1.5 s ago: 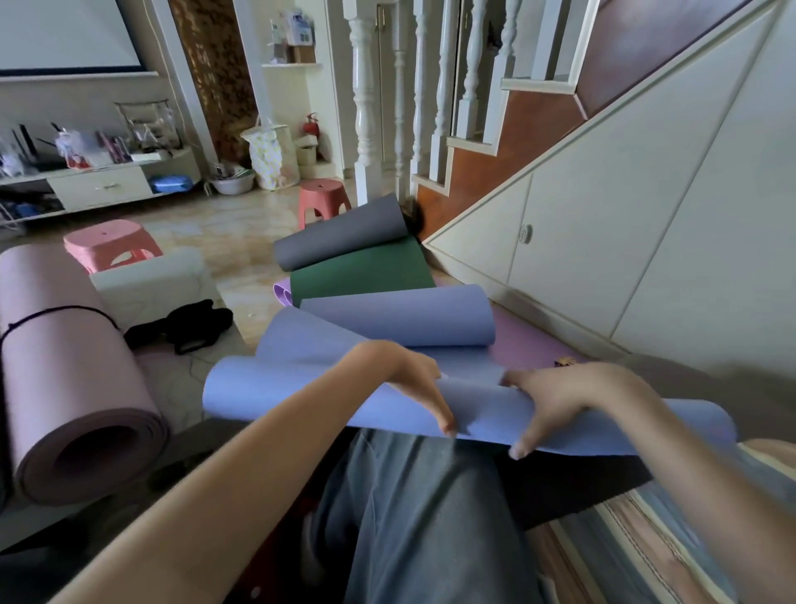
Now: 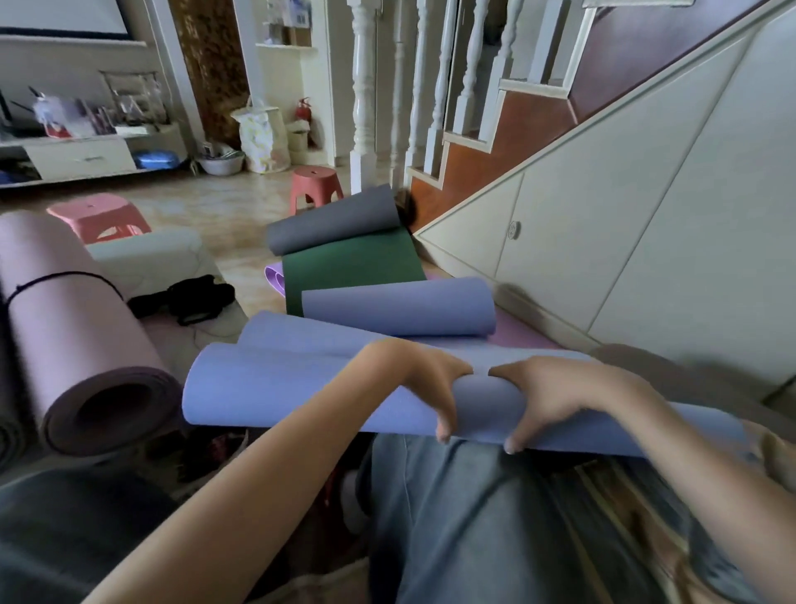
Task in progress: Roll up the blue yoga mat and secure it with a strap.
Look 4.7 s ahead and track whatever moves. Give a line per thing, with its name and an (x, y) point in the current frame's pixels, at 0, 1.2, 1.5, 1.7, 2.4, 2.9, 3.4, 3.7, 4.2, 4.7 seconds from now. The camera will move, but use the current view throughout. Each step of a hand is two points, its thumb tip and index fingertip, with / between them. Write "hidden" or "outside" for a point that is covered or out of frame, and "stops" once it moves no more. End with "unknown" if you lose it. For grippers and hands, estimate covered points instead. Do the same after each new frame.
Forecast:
blue yoga mat: (473, 402) (450, 383) (447, 375) (446, 372) (449, 362) (448, 396) (453, 390) (446, 388) (444, 372) (446, 370)
left hand: (453, 441)/(468, 398) (462, 414)/(439, 371) (455, 400)/(429, 377) (452, 400)/(433, 365) (420, 385)/(438, 351) (431, 430)/(433, 368) (445, 411)/(439, 380) (444, 418)/(442, 353) (441, 402)/(439, 358) (435, 392)/(443, 335)
right hand: (501, 449)/(485, 393) (457, 351)/(465, 354) (450, 368)/(484, 375) (449, 353)/(483, 367) (458, 393)/(468, 354) (465, 426)/(461, 405) (461, 416)/(467, 373) (454, 347)/(449, 358) (461, 346)/(475, 360) (461, 331)/(476, 352)

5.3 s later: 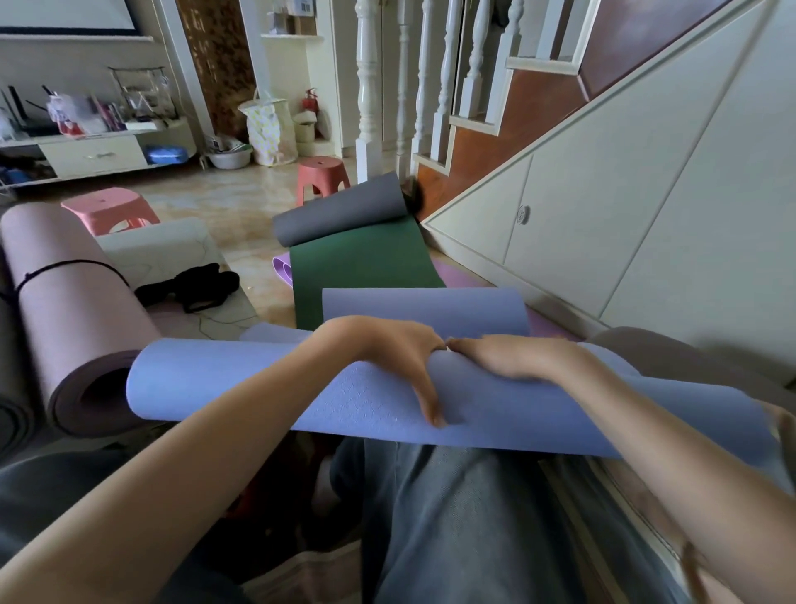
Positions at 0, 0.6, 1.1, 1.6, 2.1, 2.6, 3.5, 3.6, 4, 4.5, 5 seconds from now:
blue yoga mat: (455, 396) (448, 402) (452, 376) (461, 359) (458, 348) (456, 336) (471, 387) (467, 411) (453, 439) (452, 420) (465, 389)
left hand: (442, 419)/(449, 382) (445, 427)/(440, 387) (448, 409)/(443, 352) (445, 395)/(455, 321) (450, 376)/(450, 330) (439, 361)/(450, 320) (453, 414)/(450, 363) (449, 430)/(450, 383) (473, 438)/(448, 398) (469, 400)/(455, 394) (469, 428)/(462, 352)
right hand: (448, 337)/(447, 354) (436, 361)/(463, 371) (466, 321)/(480, 338) (469, 314)/(489, 347) (472, 313)/(490, 339) (471, 340)/(482, 317) (519, 426)/(509, 374) (519, 451)/(507, 400) (516, 469)/(495, 417) (481, 367)/(487, 376) (489, 308)/(515, 332)

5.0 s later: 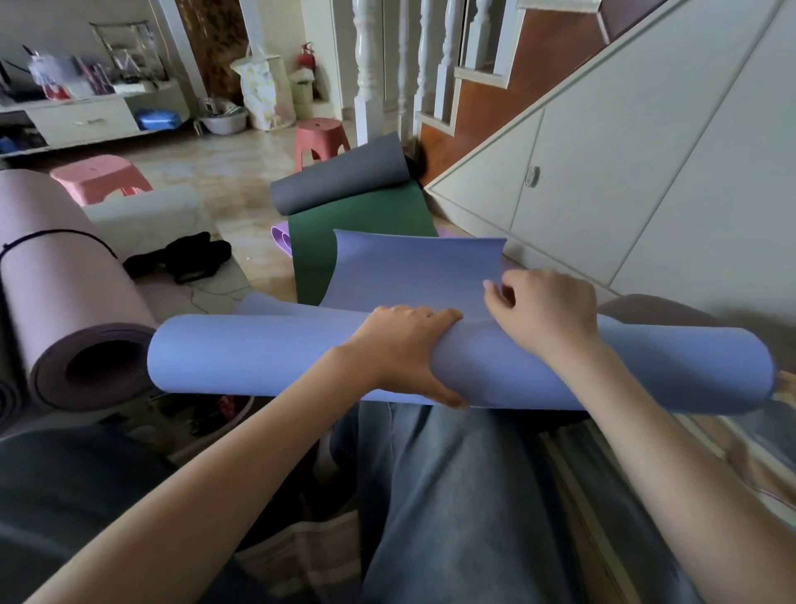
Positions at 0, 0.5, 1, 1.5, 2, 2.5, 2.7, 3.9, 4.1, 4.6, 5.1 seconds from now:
blue yoga mat: (463, 361) (458, 337) (450, 313) (444, 303) (449, 309) (446, 355) (451, 348) (441, 304) (441, 305) (467, 346) (473, 393)
left hand: (467, 402)/(461, 322) (468, 338)/(452, 314) (452, 340)/(429, 296) (435, 341)/(437, 271) (428, 343)/(423, 290) (440, 380)/(437, 319) (445, 355)/(430, 322) (426, 347)/(424, 274) (416, 351)/(425, 271) (414, 374)/(443, 319) (459, 392)/(440, 365)
right hand: (490, 275)/(518, 300) (459, 287)/(499, 295) (469, 258)/(493, 283) (456, 270)/(489, 281) (453, 246)/(471, 257) (467, 299)/(484, 317) (476, 258)/(493, 272) (476, 333)/(441, 254) (477, 330)/(443, 261) (512, 370)/(475, 309) (522, 393)/(484, 353)

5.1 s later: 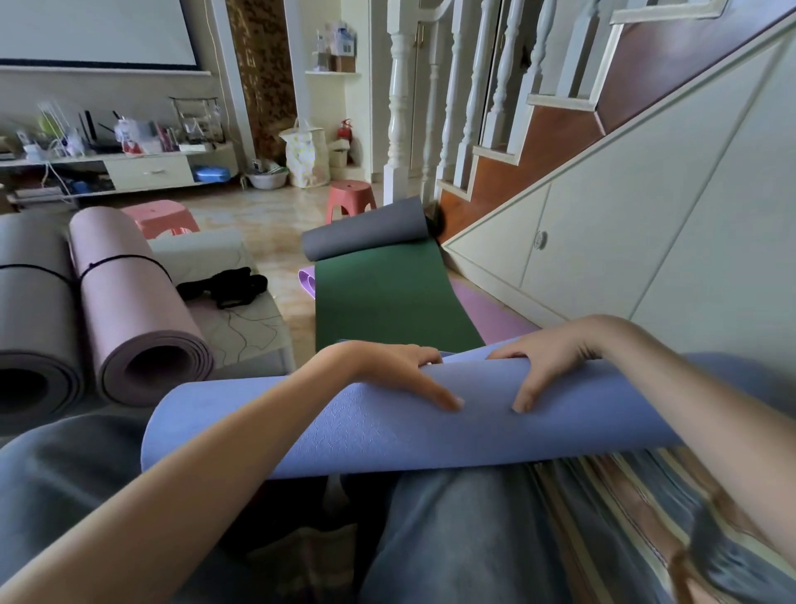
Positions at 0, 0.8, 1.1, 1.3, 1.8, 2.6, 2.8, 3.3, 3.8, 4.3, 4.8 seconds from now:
blue yoga mat: (470, 411) (464, 365) (455, 347) (451, 342) (455, 335) (474, 427) (475, 427) (466, 407) (462, 371) (445, 345) (469, 329)
left hand: (458, 405)/(443, 386) (449, 404)/(449, 319) (443, 365)/(441, 330) (438, 362)/(431, 312) (416, 376)/(420, 287) (431, 448)/(447, 391) (437, 447)/(445, 394) (433, 419)/(430, 352) (441, 403)/(437, 339) (413, 409)/(403, 309) (394, 354)/(421, 285)
right hand: (513, 413)/(483, 379) (486, 293)/(507, 317) (457, 313)/(489, 323) (441, 306)/(475, 307) (437, 284)/(472, 306) (486, 386)/(494, 396) (488, 343)/(511, 360) (444, 325)/(480, 344) (432, 282)/(469, 307) (400, 297)/(448, 314) (451, 288)/(454, 298)

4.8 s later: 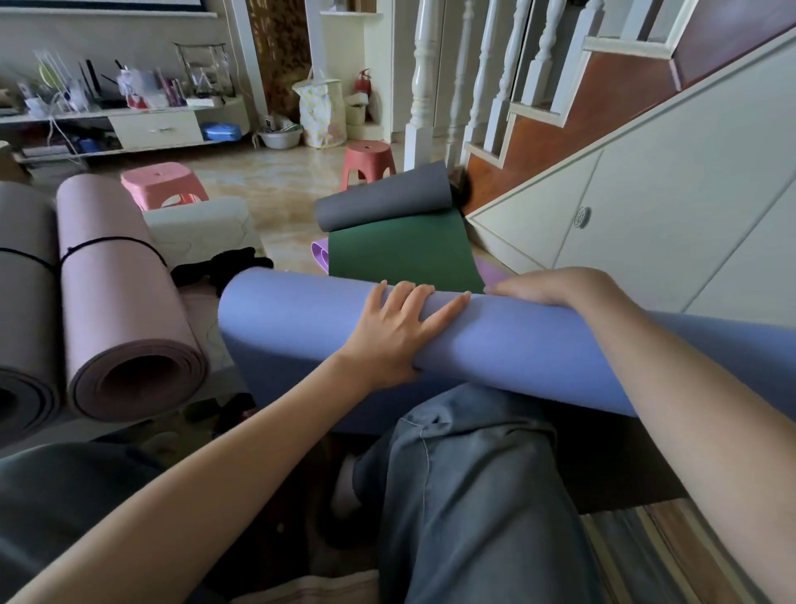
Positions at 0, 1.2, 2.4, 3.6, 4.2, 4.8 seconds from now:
blue yoga mat: (510, 346) (490, 353) (489, 340) (507, 352) (500, 355) (491, 397)
left hand: (416, 371)/(453, 291) (461, 368)/(477, 314) (304, 306)/(302, 308) (438, 387)/(466, 286) (455, 357)/(468, 326) (473, 410)/(482, 362)
right hand: (489, 292)/(491, 303) (508, 390)/(484, 285) (513, 362)/(503, 297) (478, 340)/(482, 310) (539, 384)/(506, 299) (493, 338)/(486, 329)

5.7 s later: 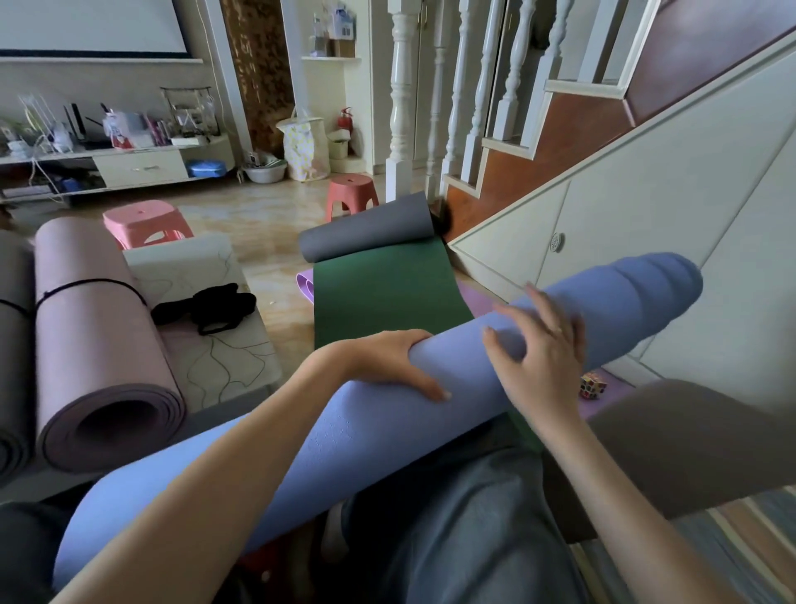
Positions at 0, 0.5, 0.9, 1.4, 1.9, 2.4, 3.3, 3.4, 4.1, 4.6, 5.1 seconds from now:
blue yoga mat: (423, 399) (414, 385) (390, 308) (331, 286) (282, 289) (251, 302) (270, 362) (272, 365) (286, 383) (292, 402) (300, 403)
left hand: (446, 398)/(445, 355) (406, 367)/(417, 361) (351, 310)/(376, 323) (316, 309)/(307, 257) (259, 318)/(269, 278) (234, 339)/(217, 252) (196, 272)/(253, 274) (194, 266)/(249, 280) (231, 279)/(264, 293) (223, 252)/(267, 260) (250, 254)/(289, 267)
right hand: (488, 330)/(491, 310) (520, 307)/(486, 325) (480, 235)/(442, 237) (343, 258)/(355, 241) (285, 268)/(301, 241) (301, 282)/(275, 248) (318, 296)/(308, 319) (322, 280)/(293, 303) (170, 194)/(208, 204) (182, 252)/(229, 260) (198, 206)/(236, 215)

